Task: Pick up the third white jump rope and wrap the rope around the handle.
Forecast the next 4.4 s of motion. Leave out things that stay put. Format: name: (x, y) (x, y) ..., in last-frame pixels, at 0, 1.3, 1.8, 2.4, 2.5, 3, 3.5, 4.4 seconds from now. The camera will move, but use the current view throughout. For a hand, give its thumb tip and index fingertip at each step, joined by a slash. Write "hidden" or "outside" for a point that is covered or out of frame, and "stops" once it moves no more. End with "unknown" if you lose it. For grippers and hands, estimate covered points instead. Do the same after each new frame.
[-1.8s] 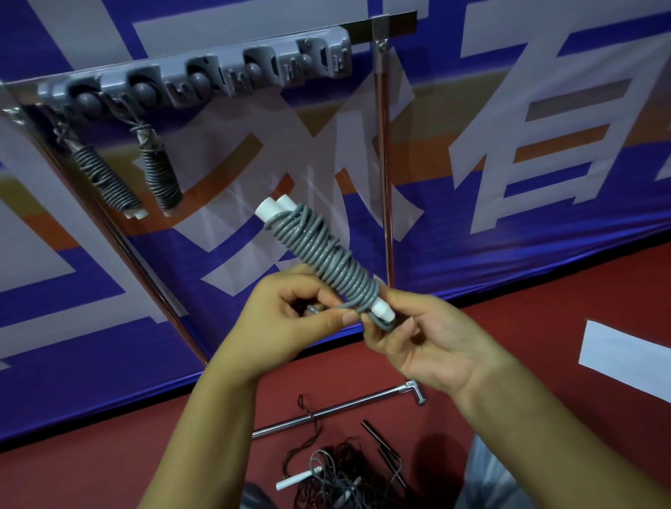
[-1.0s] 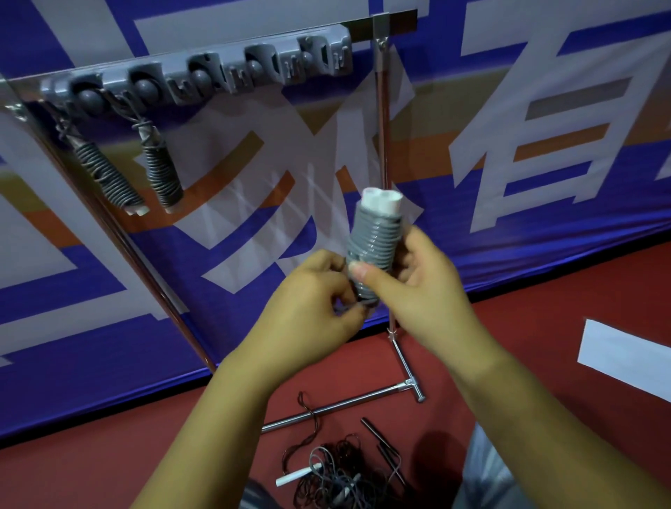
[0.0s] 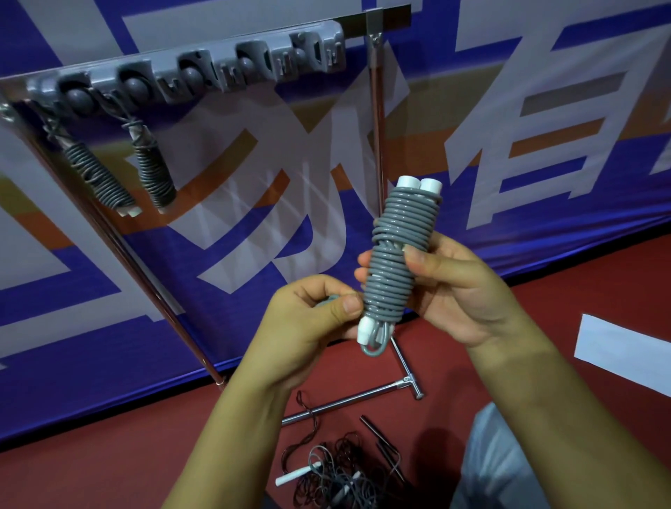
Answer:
white-handled gray jump rope: (398, 258) (414, 356) (399, 351) (382, 333) (377, 328) (402, 355) (380, 340) (374, 340)
left hand: (378, 308)/(363, 308) (372, 351)/(356, 319) (357, 353)/(342, 311) (363, 342)/(350, 304) (369, 330)/(342, 284) (362, 333)/(339, 283) (330, 297)/(334, 300) (313, 283)/(321, 273)
right hand: (400, 257)/(369, 234) (381, 352)/(356, 353) (358, 351)/(366, 335) (349, 357)/(368, 337) (341, 351)/(357, 324) (367, 327)/(312, 331) (347, 305)/(339, 293) (343, 304)/(331, 258)

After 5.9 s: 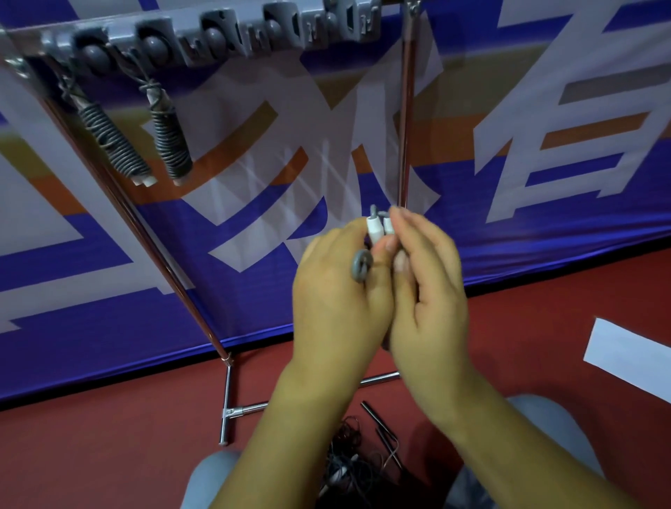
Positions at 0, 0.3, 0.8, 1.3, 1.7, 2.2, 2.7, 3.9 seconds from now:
white-handled gray jump rope: (377, 233) (385, 277) (435, 295) (429, 305) (430, 306) (425, 319) (418, 318) (396, 290)
left hand: (388, 230)/(393, 242) (375, 223)/(371, 233) (368, 211)/(365, 204) (377, 204)/(404, 192) (300, 181)/(317, 174) (375, 239)/(373, 237) (363, 234)/(360, 235) (349, 218)/(349, 219)
right hand: (398, 254)/(398, 206) (348, 290)/(369, 211) (410, 267)/(416, 198) (425, 264)/(399, 204) (416, 279)/(400, 211) (409, 293)/(397, 212) (395, 290)/(384, 213) (361, 295)/(365, 235)

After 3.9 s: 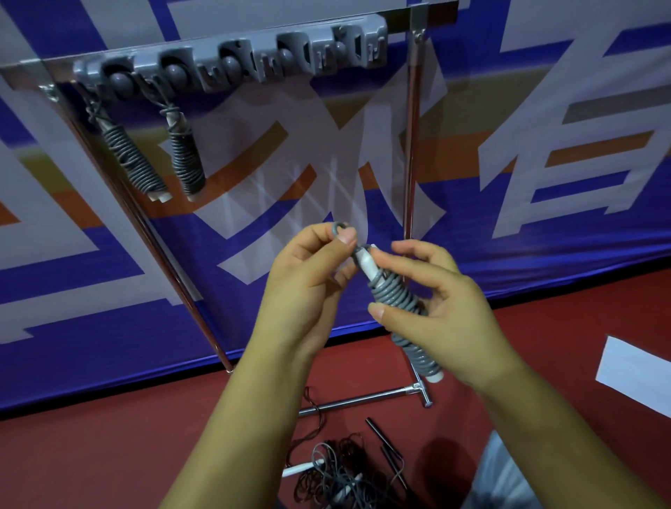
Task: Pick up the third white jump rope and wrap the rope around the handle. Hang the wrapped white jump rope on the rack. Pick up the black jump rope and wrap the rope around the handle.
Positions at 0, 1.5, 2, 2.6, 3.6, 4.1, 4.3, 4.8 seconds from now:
white-handled gray jump rope: (401, 306) (211, 117) (221, 138) hidden hidden hidden hidden (233, 154)
black-handled gray jump rope: (387, 446) (387, 446) (387, 446) (387, 446) (383, 444) (380, 373) (383, 331) (401, 229)
left hand: (356, 236)/(355, 238) (185, 50)/(195, 55) (216, 107)/(214, 86) (336, 402)/(329, 385) (375, 456)/(365, 446) (376, 415)/(376, 409) (377, 382)/(373, 380) (370, 295)/(377, 262)
right hand: (366, 311)/(371, 254) (196, 62)/(205, 66) (215, 101)/(226, 102) (354, 383)/(355, 360) (385, 456)/(390, 448) (370, 375)/(368, 367) (371, 323)/(372, 314) (381, 232)/(383, 218)

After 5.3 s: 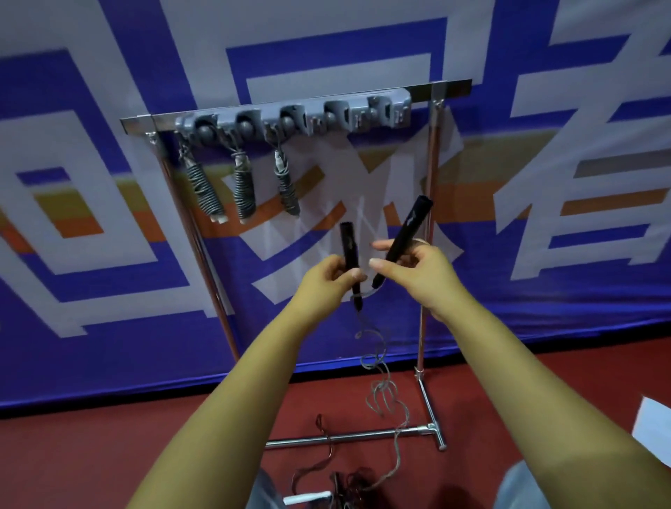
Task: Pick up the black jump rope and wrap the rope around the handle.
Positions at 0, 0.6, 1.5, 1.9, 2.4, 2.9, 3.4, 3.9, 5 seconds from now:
black-handled gray jump rope: (390, 250) (385, 255) (400, 274) (395, 286) (384, 295) (408, 283) (420, 263) (423, 249) (415, 246)
left hand: (358, 271)/(358, 270) (363, 251)/(363, 235) (360, 253)/(359, 205) (365, 241)/(384, 239) (373, 246)/(391, 239) (379, 251)/(377, 246) (383, 268)/(383, 269) (394, 251)/(414, 262) (432, 342)/(430, 325)
right hand: (371, 258)/(375, 243) (379, 266)/(368, 249) (385, 278)/(393, 222) (378, 294)/(367, 263) (370, 306)/(352, 293) (385, 285)/(385, 287) (397, 240)/(397, 253) (412, 212)/(407, 237) (392, 217)/(397, 221)

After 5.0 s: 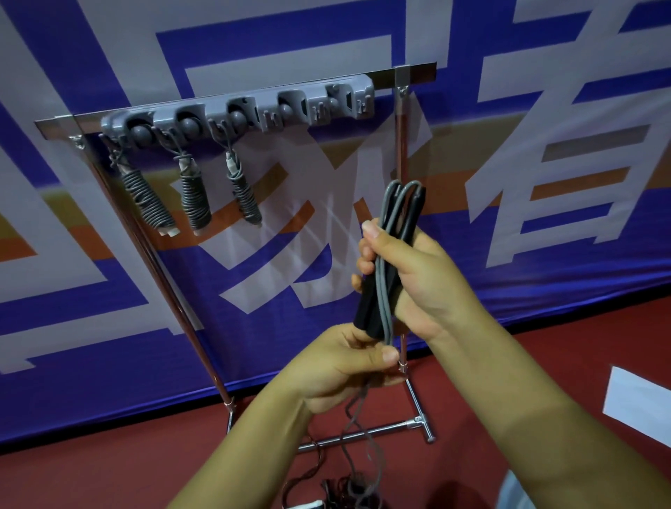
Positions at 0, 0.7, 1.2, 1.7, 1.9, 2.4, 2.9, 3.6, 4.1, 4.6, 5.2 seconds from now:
black-handled gray jump rope: (388, 262) (409, 260) (412, 237) (395, 247) (402, 237) (402, 243) (385, 269) (394, 275) (391, 269) (377, 285) (365, 302)
left hand: (415, 368)/(411, 346) (348, 299)/(357, 315) (382, 300)/(399, 298) (373, 312)/(368, 307) (363, 284)/(390, 298) (392, 333)/(394, 313) (372, 325)/(367, 311) (360, 306)/(348, 316) (391, 327)/(350, 299) (334, 313)/(328, 291) (313, 295)/(318, 279)
right hand: (359, 227)/(365, 231) (383, 225)/(390, 232) (384, 216)/(392, 217) (362, 231)/(367, 228) (369, 222)/(377, 220) (394, 204)/(385, 212) (376, 226)/(371, 234) (368, 244)/(368, 248) (375, 243)/(376, 237) (371, 275)/(395, 268) (369, 309)/(353, 300)

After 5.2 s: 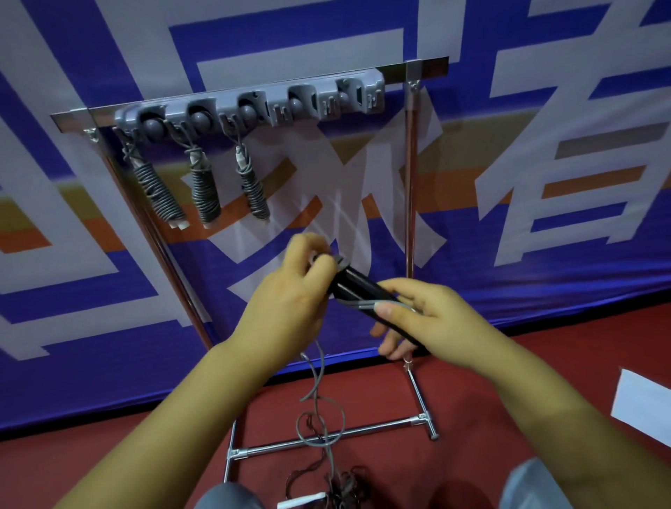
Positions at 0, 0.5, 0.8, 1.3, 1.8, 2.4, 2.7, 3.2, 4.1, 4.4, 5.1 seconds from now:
black-handled gray jump rope: (372, 297) (376, 270) (378, 272) (377, 275) (385, 298) (388, 385) (397, 377) (385, 289) (383, 261) (387, 263) (392, 279)
left hand: (320, 289)/(325, 273) (346, 274)/(364, 293) (353, 293)/(361, 294) (328, 291)/(332, 293) (349, 338)/(357, 314) (362, 352)/(359, 358) (355, 352)/(353, 355) (348, 282)/(362, 307) (374, 284)/(381, 278) (364, 272)/(372, 284) (365, 316)/(351, 314)
right hand: (376, 304)/(361, 295) (392, 286)/(381, 265) (397, 286)/(386, 267) (395, 280)/(386, 263) (419, 298)/(380, 275) (412, 369)/(379, 362) (410, 364)/(393, 368) (396, 296)/(377, 288) (389, 275)/(385, 259) (394, 278)/(389, 257) (418, 291)/(408, 265)

